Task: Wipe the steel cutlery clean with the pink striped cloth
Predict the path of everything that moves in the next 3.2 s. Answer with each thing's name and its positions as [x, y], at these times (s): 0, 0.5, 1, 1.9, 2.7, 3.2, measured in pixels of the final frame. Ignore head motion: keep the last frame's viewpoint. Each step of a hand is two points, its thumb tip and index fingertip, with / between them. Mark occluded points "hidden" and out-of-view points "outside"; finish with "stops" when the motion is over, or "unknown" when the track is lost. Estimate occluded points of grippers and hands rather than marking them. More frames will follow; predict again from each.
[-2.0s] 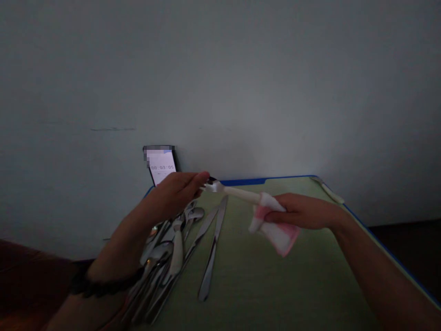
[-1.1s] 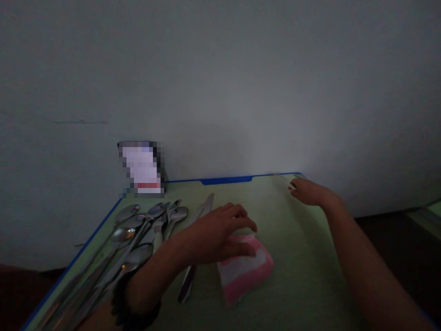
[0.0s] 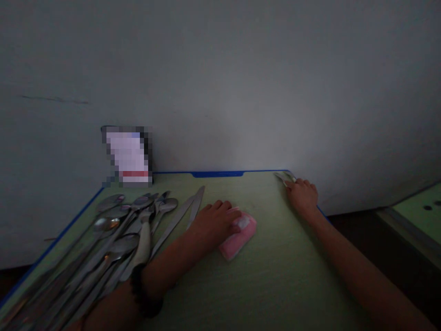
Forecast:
pink and white striped cloth: [238, 236] [238, 236] [238, 236] [213, 229] [231, 197] [244, 171]
white-handled steel fork: [145, 236] [145, 236] [145, 236] [131, 238] [152, 206] [180, 190]
left hand: [239, 228]/[242, 219] [239, 228]/[242, 219] [236, 222]/[239, 210] [154, 218]/[130, 223] [175, 207]/[173, 203] [202, 188]/[197, 181]
right hand: [289, 187]/[287, 184] [292, 185]/[292, 184] [272, 187]/[272, 179] [194, 215]/[198, 209] [236, 196]/[234, 191] [246, 170]/[250, 168]

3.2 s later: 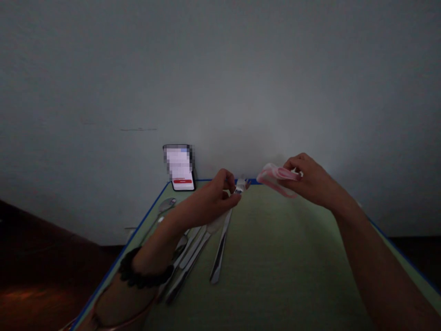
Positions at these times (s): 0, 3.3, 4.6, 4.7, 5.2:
pink and white striped cloth: [278, 179] [257, 175] [267, 166] [271, 167] [285, 216]
white-handled steel fork: [226, 200] [250, 193] [257, 185] [256, 183] [254, 207]
left hand: [240, 196]/[235, 190] [266, 194]/[264, 210] [253, 201]/[240, 221] [249, 200]/[233, 219] [242, 209]/[229, 221]
right hand: [280, 179]/[284, 177] [270, 171]/[258, 191] [272, 162]/[263, 172] [272, 165]/[267, 172] [281, 209]/[281, 215]

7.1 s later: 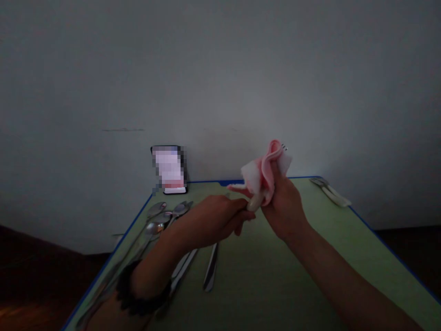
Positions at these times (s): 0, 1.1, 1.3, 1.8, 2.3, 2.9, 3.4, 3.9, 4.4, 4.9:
pink and white striped cloth: [265, 173] [267, 231] [257, 227] [258, 236] [269, 233] [279, 245] [286, 225] [268, 244] [281, 224] [275, 241]
white-handled steel fork: [262, 187] [245, 208] [247, 209] [247, 213] [247, 216] [253, 210] [258, 205] [254, 205] [251, 205] [248, 220]
left hand: [251, 218]/[245, 226] [228, 191]/[222, 206] [233, 194]/[227, 204] [240, 216]/[229, 233] [249, 211]/[235, 231] [249, 213]/[240, 218] [232, 192]/[226, 207] [248, 218]/[244, 229] [229, 197]/[219, 213] [246, 231]/[240, 239]
right hand: [275, 162]/[257, 182] [261, 234]/[262, 229] [253, 228]/[252, 224] [246, 230]/[249, 232] [255, 229]/[261, 229] [257, 234]/[264, 239] [269, 217]/[271, 226] [251, 240]/[264, 241] [266, 218]/[271, 225] [258, 240]/[265, 241]

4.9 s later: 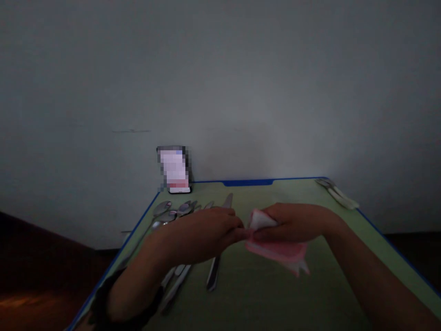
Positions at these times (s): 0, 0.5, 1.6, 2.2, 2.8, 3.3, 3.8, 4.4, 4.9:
pink and white striped cloth: [277, 243] [269, 254] [273, 261] [278, 235] [273, 244] [288, 215] [262, 251] [256, 240] [270, 265]
white-handled steel fork: [250, 221] [247, 237] [247, 238] [245, 219] [245, 225] [233, 211] [242, 212] [250, 213] [260, 248]
left hand: [247, 232]/[242, 240] [244, 248]/[237, 245] [245, 253]/[236, 255] [233, 230]/[221, 236] [233, 235]/[230, 236] [217, 218]/[218, 219] [234, 224]/[232, 232] [247, 205]/[250, 200] [251, 255]/[243, 259]
right hand: [259, 242]/[267, 243] [255, 252]/[256, 248] [253, 255]/[261, 259] [258, 232]/[265, 239] [256, 240]/[261, 242] [276, 212]/[272, 215] [239, 242]/[249, 244] [250, 216]/[249, 230] [266, 266]/[265, 257]

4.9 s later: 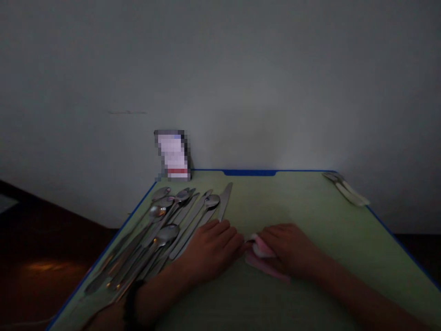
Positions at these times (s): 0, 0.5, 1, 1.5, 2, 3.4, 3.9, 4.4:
pink and white striped cloth: [265, 257] [263, 264] [280, 244] [281, 257] [274, 266] [272, 261] [270, 267] [270, 269]
white-handled steel fork: [256, 240] [251, 249] [259, 230] [260, 242] [257, 245] [262, 237] [258, 245] [257, 244]
left hand: [244, 246]/[236, 249] [244, 251]/[238, 257] [235, 231]/[237, 232] [248, 248]/[250, 239] [249, 245]/[248, 251] [243, 240]/[244, 220] [247, 242]/[238, 254] [248, 246]/[239, 257]
right hand: [260, 258]/[260, 248] [254, 265]/[261, 257] [272, 235]/[272, 239] [269, 248]/[276, 251] [256, 252]/[273, 260] [258, 247]/[271, 252] [260, 253]/[264, 258] [256, 256]/[263, 258]

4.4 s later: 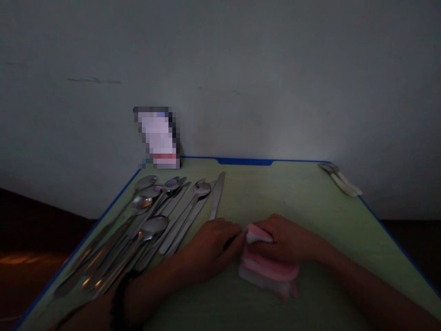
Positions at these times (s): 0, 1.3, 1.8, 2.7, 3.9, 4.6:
pink and white striped cloth: [267, 262] [280, 248] [285, 241] [284, 240] [269, 249] [270, 257]
white-handled steel fork: [254, 237] [261, 229] [263, 223] [263, 223] [258, 225] [256, 231]
left hand: [245, 239]/[235, 250] [237, 224]/[230, 239] [241, 233]/[243, 219] [242, 234]/[244, 216] [243, 232]/[237, 243] [240, 235]/[235, 245]
right hand: [254, 250]/[260, 251] [270, 240]/[271, 240] [274, 229]/[280, 233] [273, 228]/[280, 232] [258, 237]/[264, 239] [254, 247]/[260, 248]

